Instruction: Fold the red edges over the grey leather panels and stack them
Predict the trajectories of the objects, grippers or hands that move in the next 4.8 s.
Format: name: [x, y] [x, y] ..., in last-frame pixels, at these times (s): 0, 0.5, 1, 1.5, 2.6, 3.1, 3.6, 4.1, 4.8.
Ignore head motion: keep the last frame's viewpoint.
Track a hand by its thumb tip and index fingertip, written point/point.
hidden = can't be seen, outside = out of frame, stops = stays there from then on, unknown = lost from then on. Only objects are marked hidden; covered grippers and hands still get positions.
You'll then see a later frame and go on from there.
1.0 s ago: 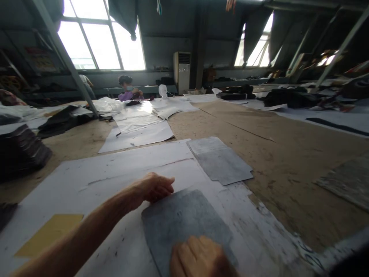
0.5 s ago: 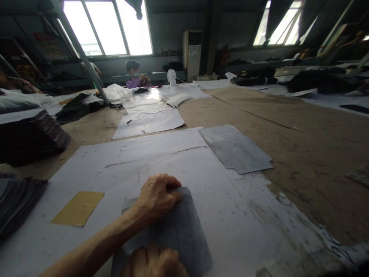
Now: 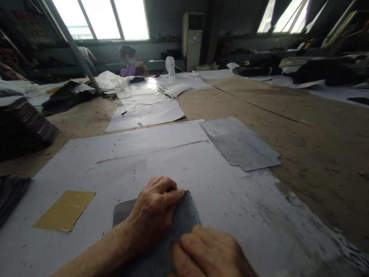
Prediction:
grey leather panel with red edge: [161, 242] [164, 242] [164, 244] [166, 245] [155, 254] [148, 252] [146, 249] [144, 245] [144, 235]
left hand: [178, 194]/[189, 195] [180, 200]/[189, 196] [182, 202]/[190, 198] [158, 201]/[173, 195] [162, 207]/[170, 206] [131, 212]/[149, 206] [135, 210]/[148, 207] [118, 211]/[134, 208] [110, 212]/[125, 210]
right hand: [183, 252]/[172, 259] [214, 236]/[195, 233] [203, 200]/[187, 193] [200, 203]/[186, 196] [176, 202]/[166, 205] [175, 207]/[161, 199] [153, 214]/[145, 210] [153, 210]/[142, 205] [140, 211]/[133, 213]

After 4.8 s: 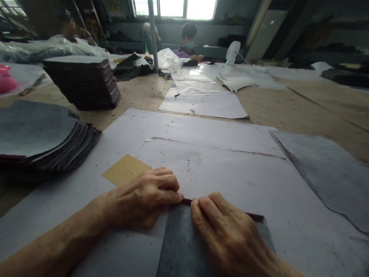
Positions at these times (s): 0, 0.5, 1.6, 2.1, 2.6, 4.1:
grey leather panel with red edge: [212, 250] [211, 252] [214, 263] [193, 226] [196, 209] [213, 173]
left hand: [170, 199]/[184, 203] [157, 192]/[177, 205] [158, 215]/[171, 227] [195, 207]/[199, 205] [191, 196]/[185, 198] [209, 216]/[212, 180]
right hand: [209, 218]/[191, 212] [206, 216]/[183, 197] [217, 201]/[202, 201] [216, 200]/[211, 211] unknown

